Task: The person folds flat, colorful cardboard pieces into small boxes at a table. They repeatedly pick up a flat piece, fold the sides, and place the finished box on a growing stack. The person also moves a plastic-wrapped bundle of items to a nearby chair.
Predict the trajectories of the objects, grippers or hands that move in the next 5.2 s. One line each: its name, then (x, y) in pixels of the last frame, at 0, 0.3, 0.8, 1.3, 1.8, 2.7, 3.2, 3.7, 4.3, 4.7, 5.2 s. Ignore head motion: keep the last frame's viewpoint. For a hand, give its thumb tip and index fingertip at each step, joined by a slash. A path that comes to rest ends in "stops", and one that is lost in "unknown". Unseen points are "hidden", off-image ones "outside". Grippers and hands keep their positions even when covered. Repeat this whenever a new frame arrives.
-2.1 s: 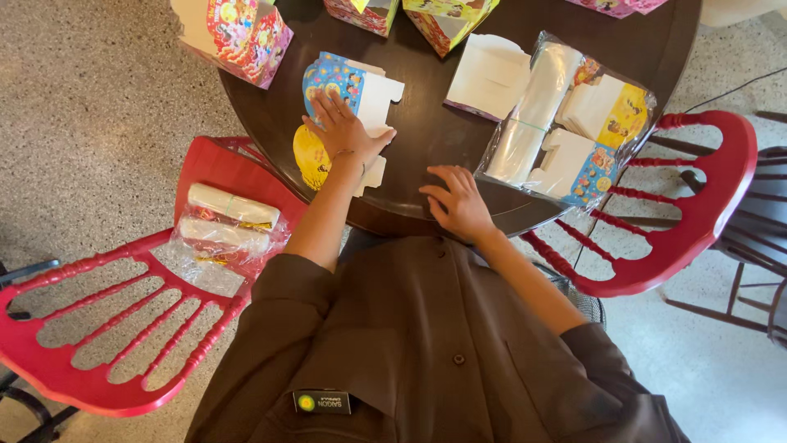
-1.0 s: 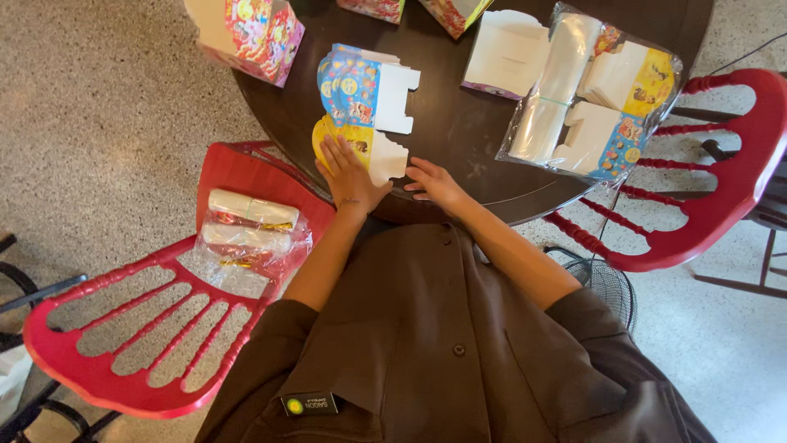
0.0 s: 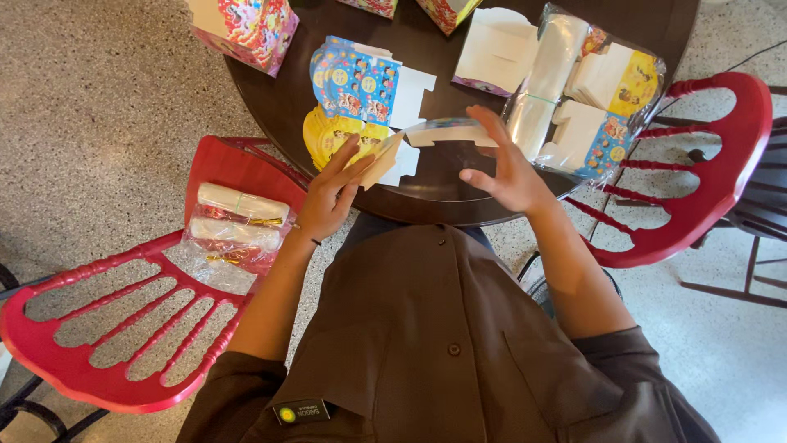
colorful cartoon cardboard box: (418, 139) (435, 172) (474, 170) (477, 159) (476, 212) (472, 225) (460, 188) (458, 189) (458, 181) (453, 180) (445, 170)
left hand: (356, 180)/(369, 156) (384, 179)/(389, 156) (435, 189)/(447, 170) (443, 199)/(451, 158) (405, 236)/(429, 188) (434, 207)/(439, 203) (446, 177)/(443, 141) (431, 208)/(433, 180) (440, 165)/(440, 149) (415, 170)/(411, 141) (428, 178)/(408, 143)
right hand: (464, 176)/(473, 114) (479, 179)/(481, 162) (473, 176)/(519, 140) (456, 206)/(479, 169) (511, 229)/(500, 204) (505, 242)/(500, 226) (496, 214)/(501, 186) (492, 188)/(482, 175) (468, 158)/(462, 144) (487, 154)/(492, 148) (463, 175)/(476, 189)

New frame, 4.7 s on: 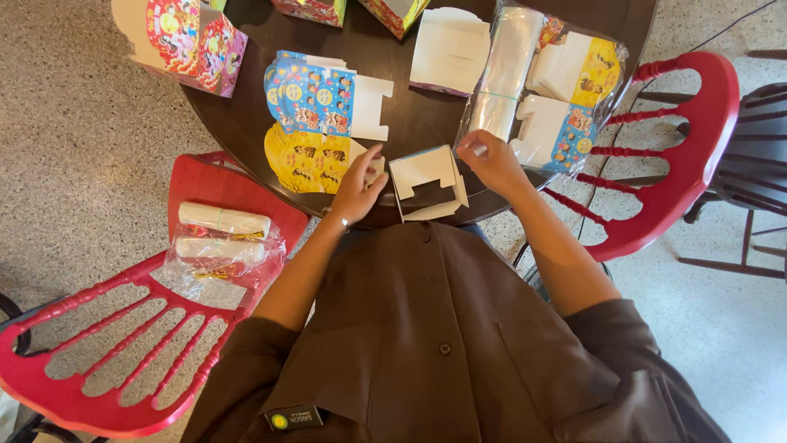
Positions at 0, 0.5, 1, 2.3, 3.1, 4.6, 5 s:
colorful cartoon cardboard box: (427, 182) (420, 173) (417, 187) (418, 172) (421, 171) (421, 171) (429, 163)
left hand: (388, 177)/(381, 147) (405, 182)/(382, 148) (394, 194)/(373, 160) (407, 171)/(384, 149) (414, 178)/(389, 150) (404, 186)/(385, 156) (407, 174)/(393, 147)
right hand: (457, 154)/(463, 147) (438, 176)/(453, 188) (455, 187)/(458, 182) (432, 179)/(452, 169) (438, 179)/(457, 151) (435, 183)/(454, 154) (450, 175)/(465, 148)

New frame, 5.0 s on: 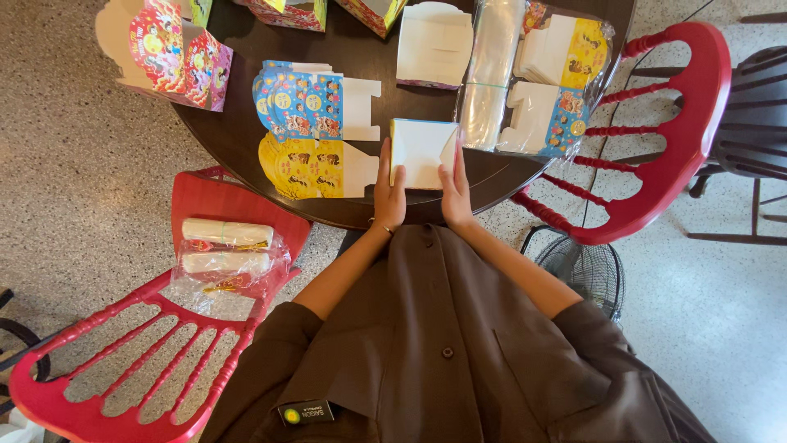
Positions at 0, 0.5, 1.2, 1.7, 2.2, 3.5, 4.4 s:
colorful cartoon cardboard box: (423, 154) (464, 72) (448, 50) (444, 37) (466, 1) (455, 7) (455, 7)
colorful cartoon cardboard box: (318, 137) (318, 137) (318, 137) (318, 137) (318, 137) (321, 144) (388, 120)
open pink-purple cardboard box: (434, 46) (434, 46) (434, 46) (458, 44) (478, 16) (454, 28) (454, 28)
plastic-wrapped bundle of flat boxes and bags: (535, 80) (535, 80) (535, 80) (533, 93) (559, 114) (550, 94) (550, 94)
left hand: (402, 168)/(386, 142) (377, 125)/(376, 107) (404, 83)/(398, 75) (412, 72)/(405, 63) (426, 39)/(426, 44) (337, 200)/(294, 154) (373, 186)/(367, 160)
right hand: (445, 166)/(458, 138) (473, 113)/(472, 89) (441, 103)/(424, 90) (519, 114)/(563, 60) (549, 131)/(618, 96) (386, 180)/(386, 151) (385, 163)/(392, 165)

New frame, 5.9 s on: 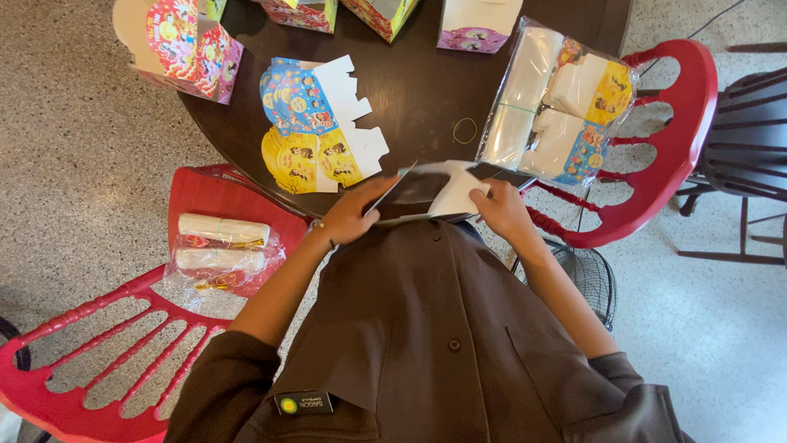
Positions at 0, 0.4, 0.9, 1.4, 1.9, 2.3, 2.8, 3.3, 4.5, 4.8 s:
colorful cartoon cardboard box: (433, 192) (416, 213) (424, 173) (428, 179) (430, 179) (433, 180) (431, 177) (427, 173) (433, 139) (431, 137)
left hand: (378, 214)/(394, 180) (384, 237)/(387, 230) (395, 181)/(380, 150) (409, 212)/(410, 166) (415, 169)/(403, 156) (419, 164)/(415, 154) (395, 158)/(393, 139) (412, 179)/(399, 151) (418, 163)/(409, 140) (417, 158)/(397, 131)
right hand: (472, 195)/(474, 200) (467, 203)/(467, 175) (478, 189)/(474, 176) (451, 182)/(449, 156) (442, 166)/(438, 156) (436, 159)/(438, 149) (452, 143)/(454, 135) (451, 182)/(460, 193) (452, 161)/(450, 165) (446, 154)/(451, 167)

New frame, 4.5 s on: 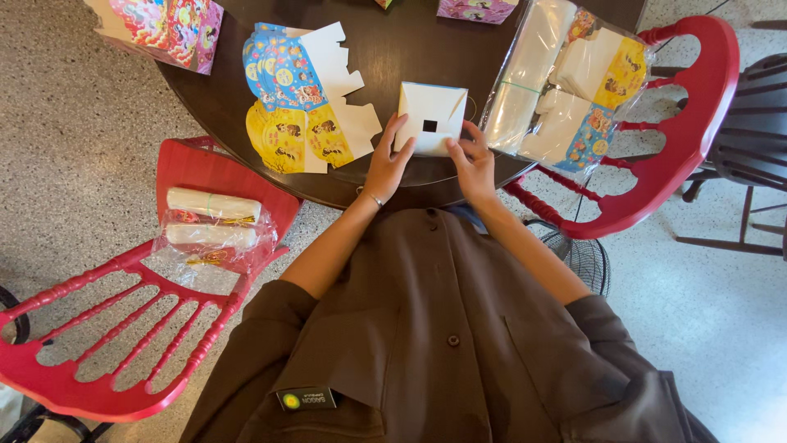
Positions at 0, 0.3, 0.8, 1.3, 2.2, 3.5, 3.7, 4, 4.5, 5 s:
colorful cartoon cardboard box: (430, 119) (429, 116) (430, 120) (429, 120) (426, 125) (432, 141) (436, 138) (433, 148) (441, 150) (439, 155)
left hand: (414, 144)/(405, 118) (413, 139)/(393, 108) (422, 127)/(401, 103) (424, 122)/(401, 108) (418, 131)/(406, 118) (374, 130)/(394, 135) (395, 141)/(408, 134) (396, 156)/(421, 145) (409, 165)/(422, 142) (406, 163)/(417, 135)
right hand: (450, 144)/(448, 147) (444, 136)/(449, 149) (441, 134)/(451, 147) (443, 134)/(452, 141) (442, 137)/(463, 107) (460, 146)/(470, 101) (462, 143)/(478, 100) (454, 144)/(474, 103) (454, 149)/(485, 100) (478, 140)/(488, 102)

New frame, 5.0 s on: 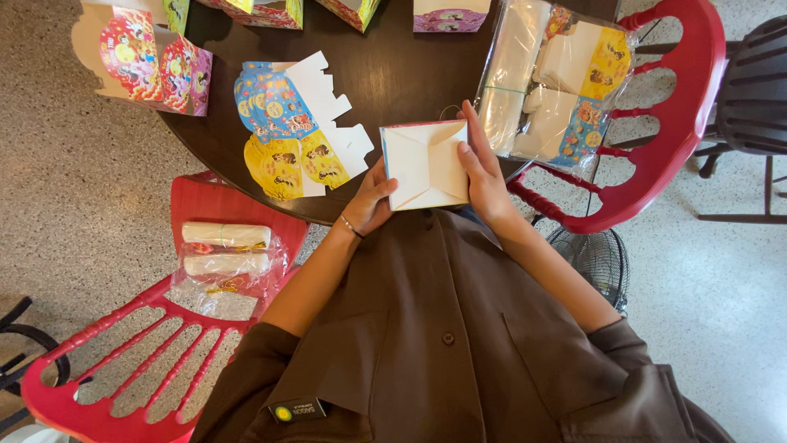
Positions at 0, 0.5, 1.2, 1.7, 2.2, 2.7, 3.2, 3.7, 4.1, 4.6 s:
colorful cartoon cardboard box: (424, 165) (412, 184) (412, 181) (412, 189) (410, 193) (416, 183) outside outside outside outside
left hand: (394, 176)/(404, 147) (382, 164)/(383, 155) (385, 161)/(386, 145) (385, 173)/(388, 162) (391, 176)/(389, 165) (384, 163)/(389, 151) (387, 79)/(391, 65) (362, 137)/(362, 130) (369, 135)/(369, 128) (303, 182)/(255, 163)
right hand: (460, 145)/(467, 107) (436, 167)/(437, 131) (434, 164)/(442, 125) (432, 177)/(442, 135) (429, 178)/(436, 144) (443, 179)/(448, 139) (498, 1)/outside (463, 10)/(444, 5) (455, 12)/(444, 6) (422, 123)/(415, 105)

